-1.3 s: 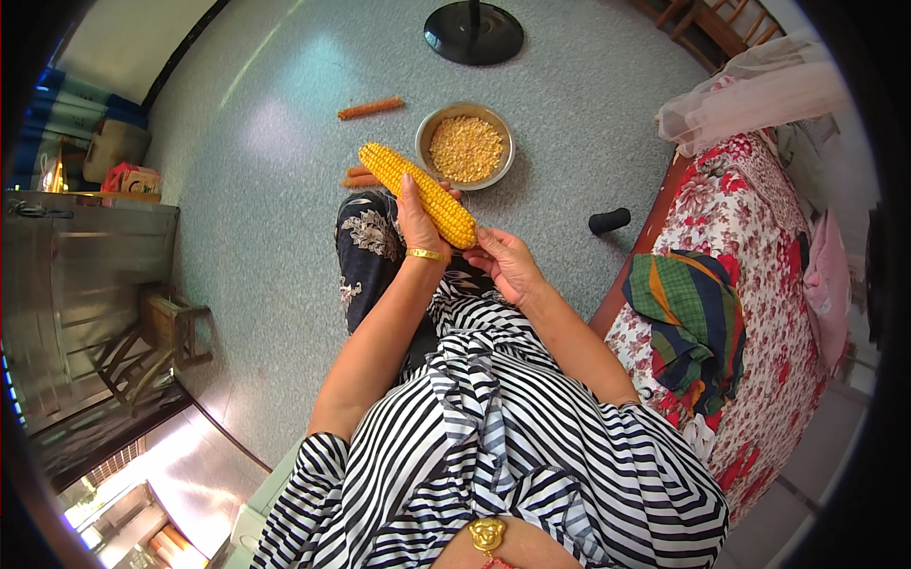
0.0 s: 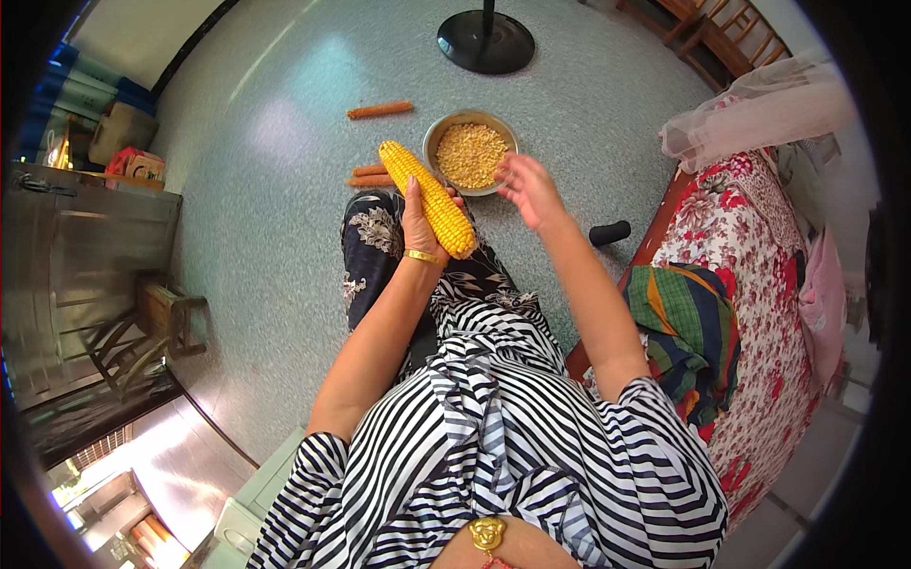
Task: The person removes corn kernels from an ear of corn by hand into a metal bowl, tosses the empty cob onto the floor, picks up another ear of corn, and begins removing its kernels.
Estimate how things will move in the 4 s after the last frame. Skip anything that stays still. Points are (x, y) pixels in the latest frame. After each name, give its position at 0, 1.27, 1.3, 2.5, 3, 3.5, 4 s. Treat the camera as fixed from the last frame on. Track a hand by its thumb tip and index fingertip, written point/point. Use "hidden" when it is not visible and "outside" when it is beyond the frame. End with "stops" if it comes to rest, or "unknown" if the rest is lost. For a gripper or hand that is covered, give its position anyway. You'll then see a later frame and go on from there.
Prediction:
right hand: (513, 158)/(506, 157) (492, 220)/(472, 225) (493, 219)/(471, 225) (481, 227)/(465, 232) (494, 216)/(473, 232) (484, 221)/(473, 239) (481, 222)/(478, 235)

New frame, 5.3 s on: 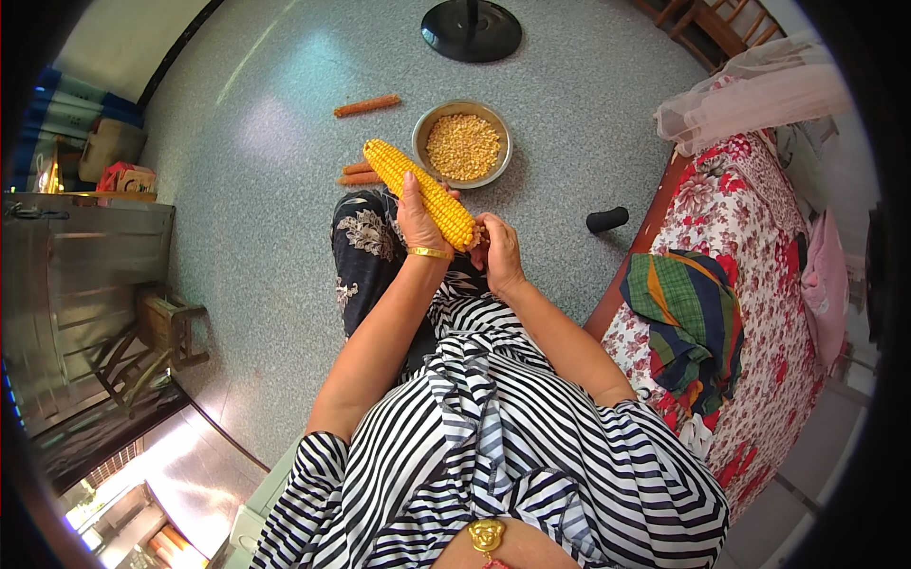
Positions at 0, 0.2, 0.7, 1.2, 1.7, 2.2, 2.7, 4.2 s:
left hand: (404, 174)/(424, 176) (399, 177)/(423, 176) (385, 178)/(413, 174) (376, 181)/(409, 175) (378, 181)/(413, 175) (380, 180)/(414, 176) (380, 183)/(414, 178) (375, 186)/(411, 176)
right hand: (490, 215)/(470, 228) (488, 212)/(477, 221) (509, 223)/(505, 218) (487, 192)/(473, 200) (455, 227)/(451, 237) (465, 223)/(451, 231) (474, 218)/(460, 224) (457, 214)/(454, 230)

